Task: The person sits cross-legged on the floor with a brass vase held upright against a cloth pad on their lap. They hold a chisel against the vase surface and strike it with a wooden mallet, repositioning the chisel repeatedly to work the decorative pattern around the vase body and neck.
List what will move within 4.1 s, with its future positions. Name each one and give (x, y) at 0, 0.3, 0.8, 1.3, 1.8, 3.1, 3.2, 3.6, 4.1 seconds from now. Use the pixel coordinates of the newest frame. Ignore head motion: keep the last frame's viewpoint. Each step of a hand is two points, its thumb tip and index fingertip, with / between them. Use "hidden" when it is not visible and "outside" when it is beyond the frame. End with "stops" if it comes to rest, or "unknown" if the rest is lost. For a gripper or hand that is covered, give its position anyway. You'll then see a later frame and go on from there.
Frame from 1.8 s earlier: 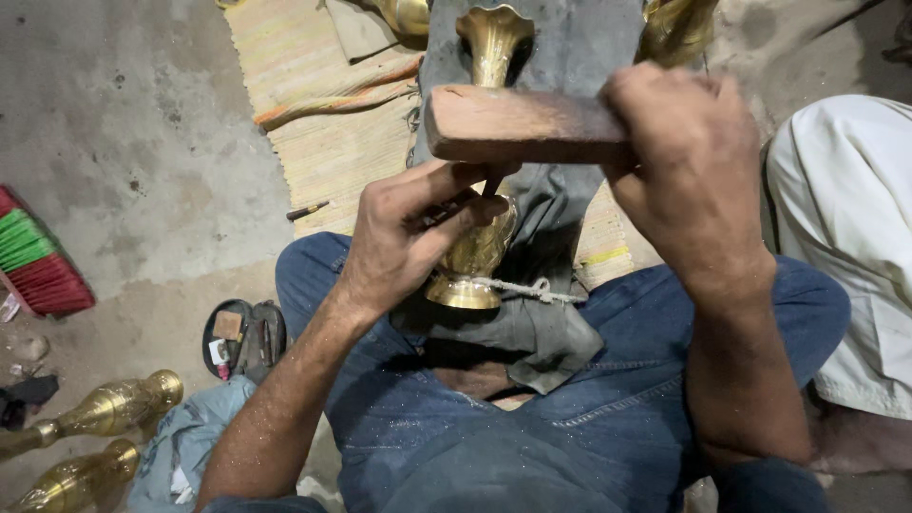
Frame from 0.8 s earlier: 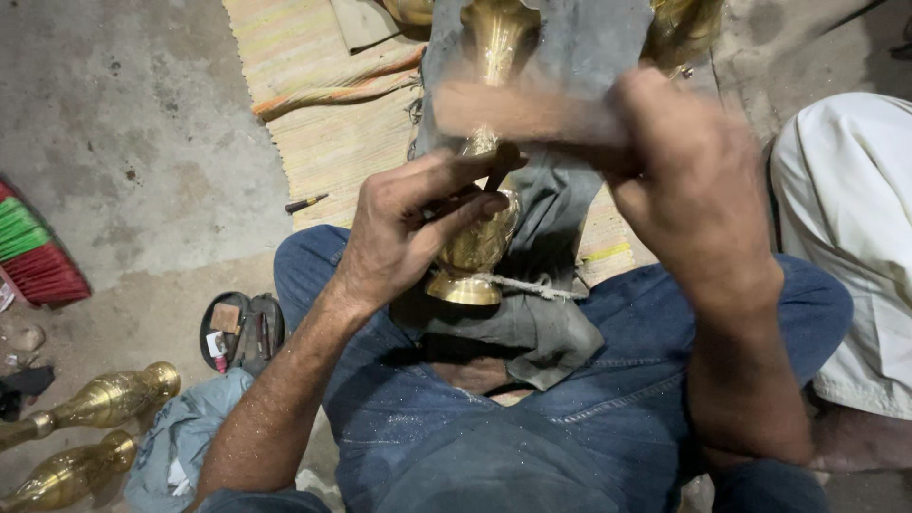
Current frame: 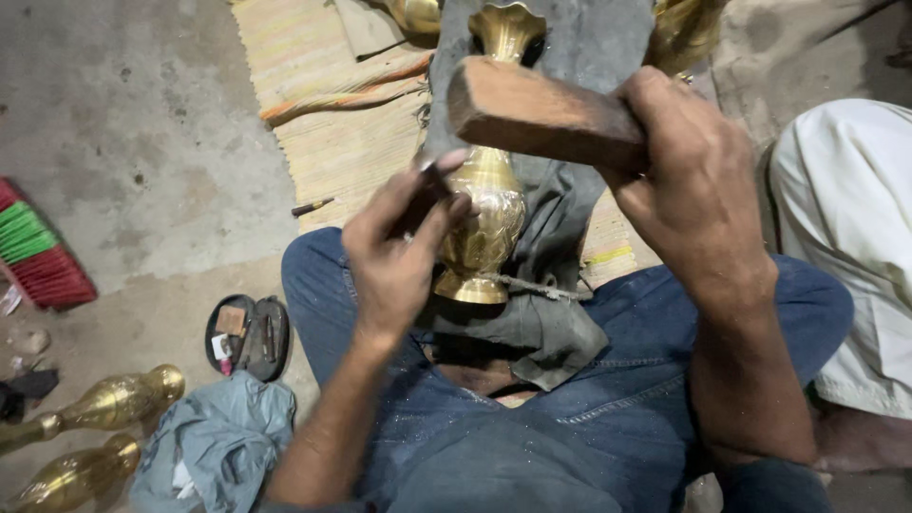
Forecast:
wooden mallet: (591, 128) (573, 137) (624, 98) (618, 88) (609, 90) (636, 100) (646, 49) (617, 106) (598, 93)
small metal chisel: (432, 185) (455, 207) (490, 195) (491, 190) (493, 183) (499, 185) (499, 174) (487, 190) (474, 188)
left hand: (462, 207)/(456, 165) (478, 225)/(447, 190) (505, 211)/(481, 178) (508, 214)/(488, 173) (509, 212)/(490, 172) (508, 208)/(496, 164) (511, 207)/(492, 158) (499, 210)/(481, 172) (494, 216)/(473, 175)
right hand: (592, 135)/(624, 106) (583, 150)/(580, 99) (618, 91)/(621, 64) (618, 95)/(636, 53) (623, 116)/(649, 64) (643, 99)/(658, 63) (637, 109)/(662, 66) (626, 124)/(650, 87) (607, 108)/(628, 59)

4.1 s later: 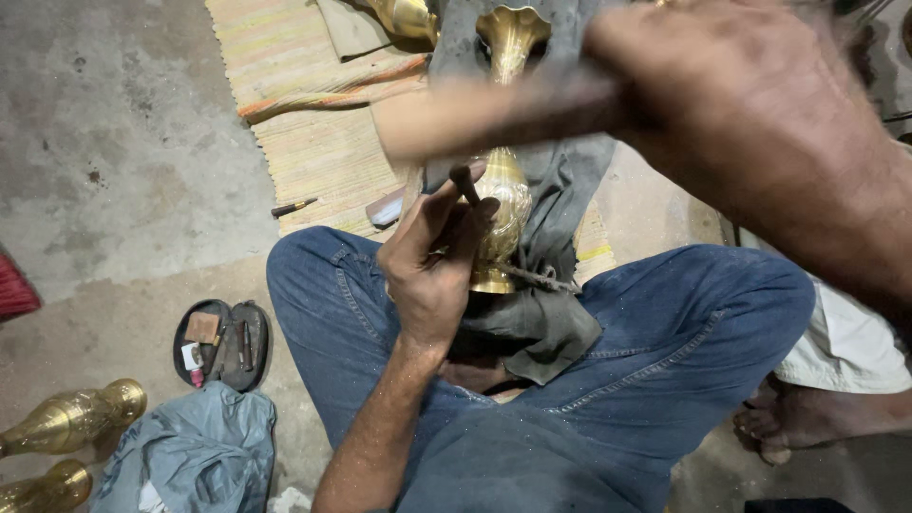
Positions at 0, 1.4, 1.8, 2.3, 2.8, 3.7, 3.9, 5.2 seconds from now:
wooden mallet: (591, 97) (590, 118) (596, 123) (599, 107) (630, 127) (612, 132) (633, 132) (634, 114)
small metal chisel: (467, 187) (473, 192) (477, 198) (473, 195) (481, 207) (487, 196) (489, 201) (501, 192)
left hand: (487, 214)/(468, 174) (496, 217)/(478, 181) (495, 219)/(476, 184) (494, 222)/(474, 187) (493, 221)/(475, 190) (498, 224)/(486, 196) (500, 221)/(491, 187) (504, 226)/(497, 185)
right hand: (598, 111)/(619, 65) (608, 121)/(634, 83) (620, 133)/(638, 86) (611, 132)/(641, 100) (630, 128)/(647, 101) (623, 135)/(647, 102) (635, 142)/(659, 106) (647, 159)/(658, 112)

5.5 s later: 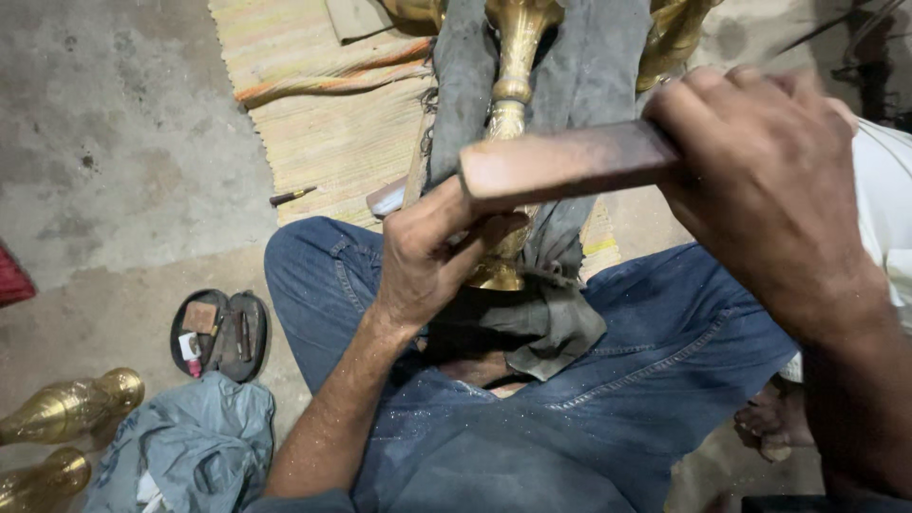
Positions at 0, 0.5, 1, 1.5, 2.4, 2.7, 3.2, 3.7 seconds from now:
wooden mallet: (648, 151) (650, 151) (656, 143) (641, 152) (645, 151) (651, 151) (669, 108) (552, 234)
small metal chisel: (508, 187) (511, 193) (514, 181) (512, 193) (512, 191) (510, 189) (511, 174) (395, 141)
left hand: (513, 226)/(509, 182) (513, 223)/(512, 182) (513, 221)/(513, 178) (512, 219)/(514, 179) (514, 218)/(513, 173) (512, 217)/(513, 175) (509, 213)/(508, 176) (432, 163)/(425, 141)
right hand: (652, 142)/(672, 115) (654, 159)/(677, 130) (656, 165)/(678, 129) (652, 168)/(679, 124) (661, 163)/(682, 111) (657, 169)/(679, 129) (652, 163)/(678, 124) (571, 248)/(567, 230)

